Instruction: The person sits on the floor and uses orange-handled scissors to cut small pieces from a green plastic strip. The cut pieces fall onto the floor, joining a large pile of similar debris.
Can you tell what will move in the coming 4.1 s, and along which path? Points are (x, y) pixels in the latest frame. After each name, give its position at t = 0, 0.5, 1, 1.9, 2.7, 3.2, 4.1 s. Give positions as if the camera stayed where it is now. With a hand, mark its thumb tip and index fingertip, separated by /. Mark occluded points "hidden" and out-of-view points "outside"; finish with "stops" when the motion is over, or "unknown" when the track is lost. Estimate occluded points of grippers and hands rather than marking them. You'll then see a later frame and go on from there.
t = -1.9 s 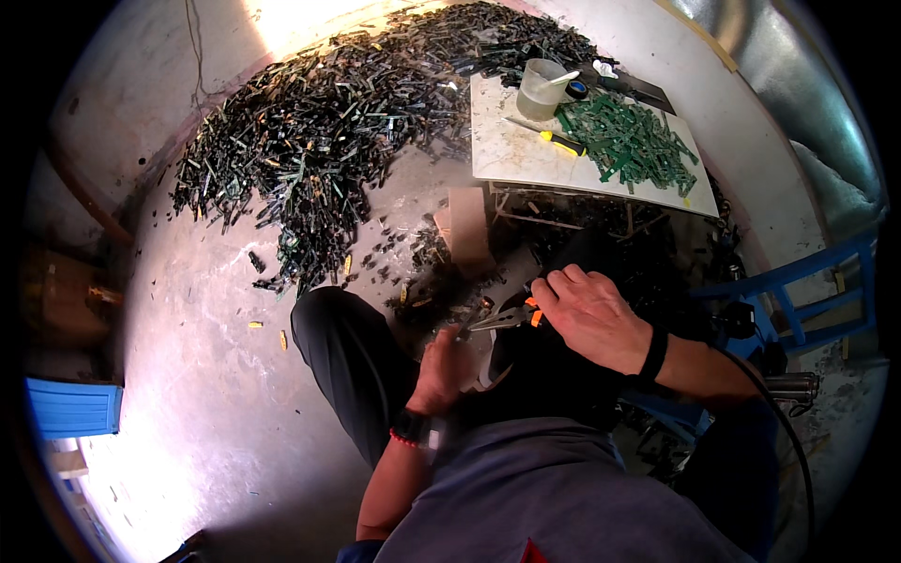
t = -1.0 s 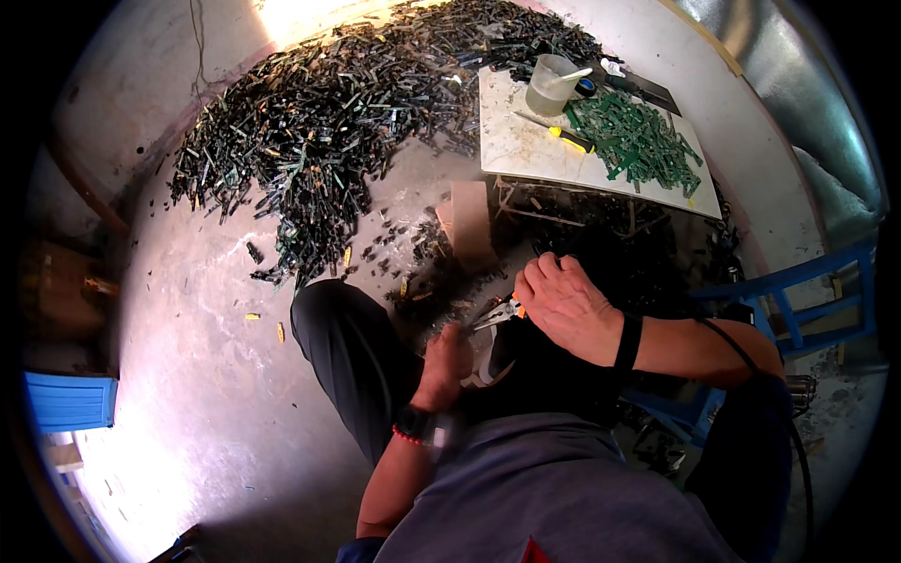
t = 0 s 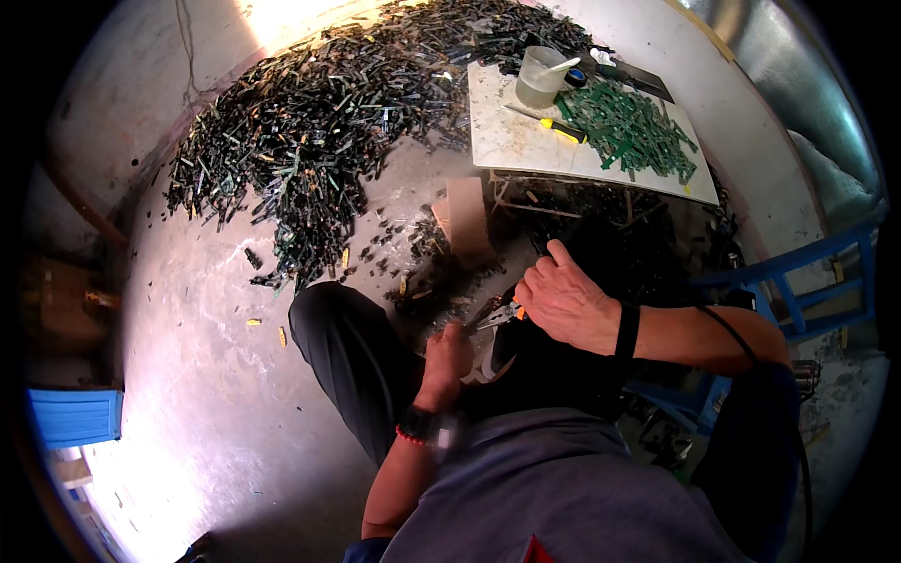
orange-handled pliers: (512, 311) (519, 326) (508, 327) (501, 332) (491, 357) (505, 343) (489, 270)
small dark green strip: (467, 329) hidden hidden hidden (439, 323) (437, 316) (450, 310)
left hand: (456, 321)/(460, 341) (459, 327)/(462, 347) (434, 314)/(437, 341) (428, 318)/(434, 348) (428, 318)/(445, 333) (448, 310)/(446, 342) (448, 311)/(454, 339)
right hand: (541, 301)/(547, 294) (548, 329)/(547, 318) (523, 337)/(531, 325) (503, 344)/(512, 338) (486, 379)/(498, 391) (507, 364)/(512, 359) (488, 294)/(492, 284)

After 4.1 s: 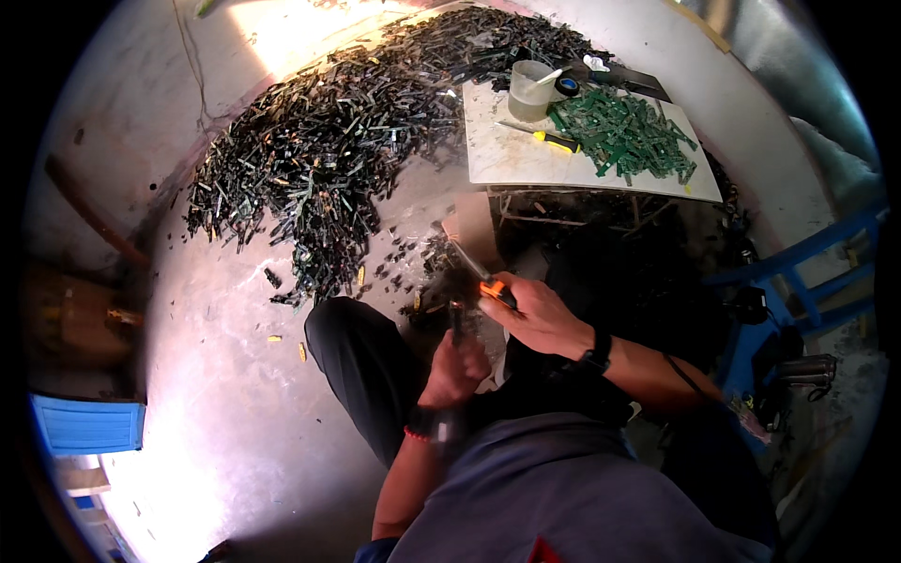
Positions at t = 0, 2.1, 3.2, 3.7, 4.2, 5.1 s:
orange-handled pliers: (487, 283) (480, 285) (490, 337) (486, 337) (482, 340) (490, 336)
left hand: (455, 323)/(460, 350) (455, 319)/(478, 345) (436, 323)/(457, 345) stops
right hand: (486, 305)/(491, 296) (473, 301)/(473, 310) (509, 361)/(509, 339) (506, 360)/(507, 341) (499, 363)/(501, 343) (508, 353)/(507, 332)

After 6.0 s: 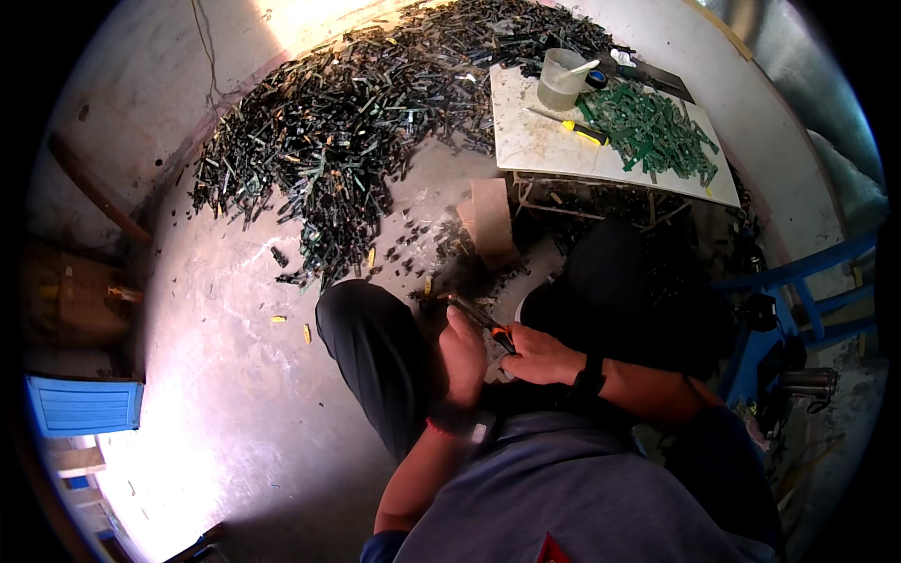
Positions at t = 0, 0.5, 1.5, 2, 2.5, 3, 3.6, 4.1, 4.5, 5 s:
orange-handled pliers: (497, 331) (487, 333) (495, 273) (497, 273) (509, 323) (501, 324) (498, 326) (491, 327) (500, 320) (516, 274)
small dark green strip: (453, 303) (445, 305) (480, 314) (470, 314) (462, 312) (458, 310) (457, 300) (456, 297) (455, 312) (464, 320)
right hand: (506, 359)/(512, 343) (501, 356)/(504, 345) (485, 297)/(485, 296) (501, 303)/(496, 296) (524, 344)/(522, 327) (515, 347)/(518, 327) (508, 352)/(514, 335) (498, 358)/(500, 351) (514, 335)/(513, 319) (535, 285)/(531, 269)

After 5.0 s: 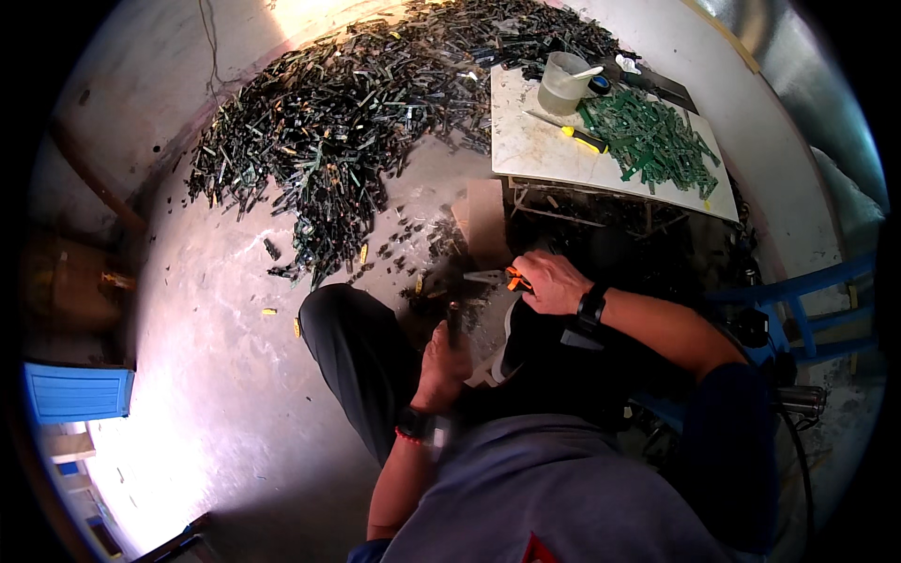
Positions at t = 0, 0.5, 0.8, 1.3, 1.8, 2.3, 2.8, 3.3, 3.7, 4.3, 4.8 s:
orange-handled pliers: (508, 279) (495, 317) (493, 326) (490, 325) (478, 330) (479, 328) (494, 297) (493, 329) (492, 335) (489, 328) (486, 322)
small dark green strip: (453, 322) (452, 315) (446, 316) (448, 310) (443, 300) (448, 298) (449, 316) hidden hidden hidden (440, 306)
right hand: (526, 291)/(523, 274) (506, 338)/(502, 314) (506, 345)/(507, 322) (504, 345)/(503, 323) (485, 362)/(489, 341) (481, 364)/(479, 361) (516, 303)/(514, 290) (500, 345)/(500, 326) (492, 347)/(493, 328) (478, 357)/(476, 352) (499, 341)/(502, 335)

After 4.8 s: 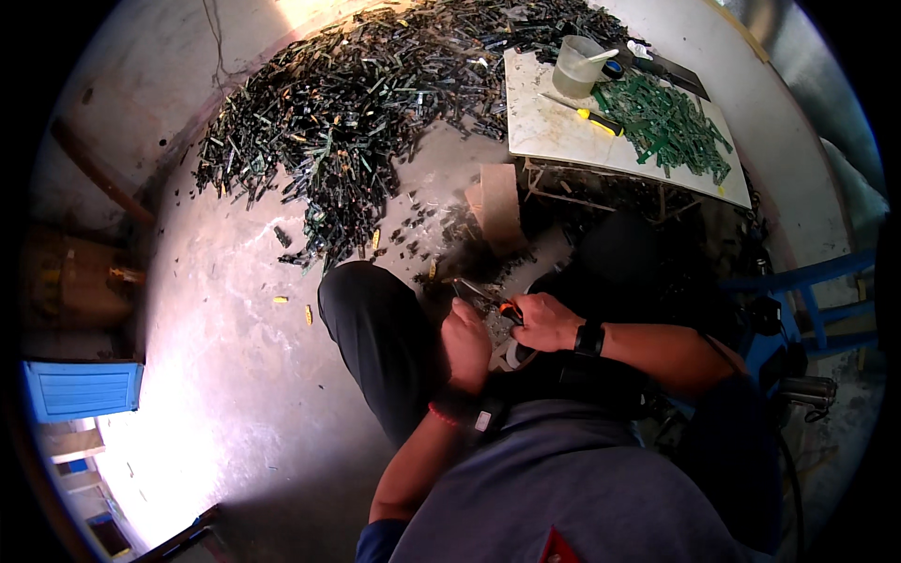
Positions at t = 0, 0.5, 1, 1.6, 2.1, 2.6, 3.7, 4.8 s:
right hand: (517, 325)/(520, 319) (528, 314)/(526, 292) (511, 332)/(515, 314) (512, 335)/(516, 316) (512, 336)/(517, 314) (517, 327)/(518, 306) (512, 349)/(499, 339) (500, 348)/(504, 331)

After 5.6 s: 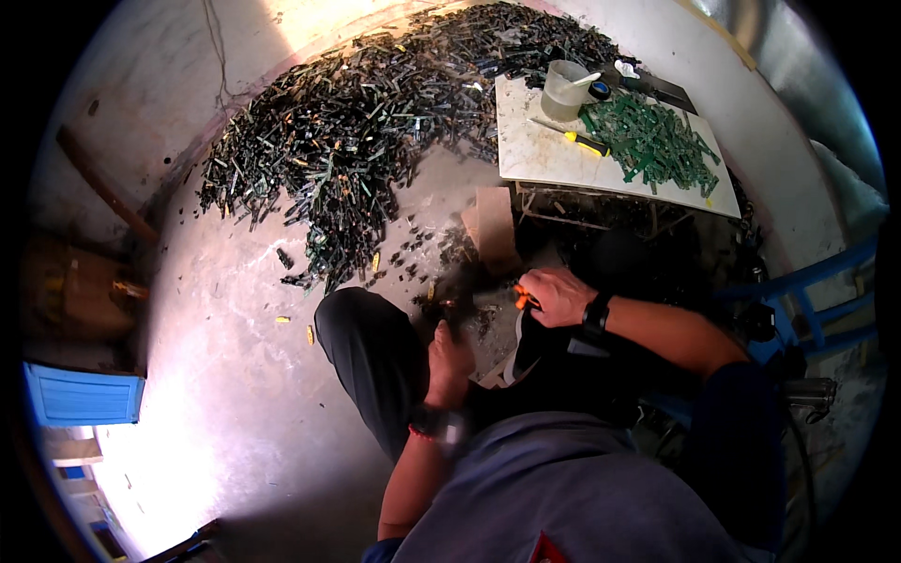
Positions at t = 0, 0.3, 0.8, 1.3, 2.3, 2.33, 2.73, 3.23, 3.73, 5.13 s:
orange-handled pliers: (515, 294) (498, 278) (495, 271) (500, 333) (496, 332) (496, 332) (492, 334) (487, 334) (507, 315) (495, 330)
small dark green strip: (452, 318) (475, 316) (469, 315) (455, 315) (454, 316) (454, 316) (449, 312) (446, 309) (465, 328) (450, 316)
left hand: (447, 320)/(462, 336) (462, 318)/(480, 340) (460, 318)/(480, 340) (443, 315)/(466, 333) (444, 315)/(463, 337) (444, 316)/(463, 337) (441, 316)/(463, 336) (442, 317)/(463, 339) (456, 327)/(476, 350) (441, 318)/(463, 337)
right hand: (533, 304)/(531, 291) (488, 298)/(490, 302) (490, 299)/(490, 294) (509, 357)/(511, 339) (505, 355)/(509, 333) (505, 355)/(510, 333) (502, 355)/(507, 338) (499, 361)/(504, 344) (526, 324)/(522, 308) (505, 350)/(506, 328)

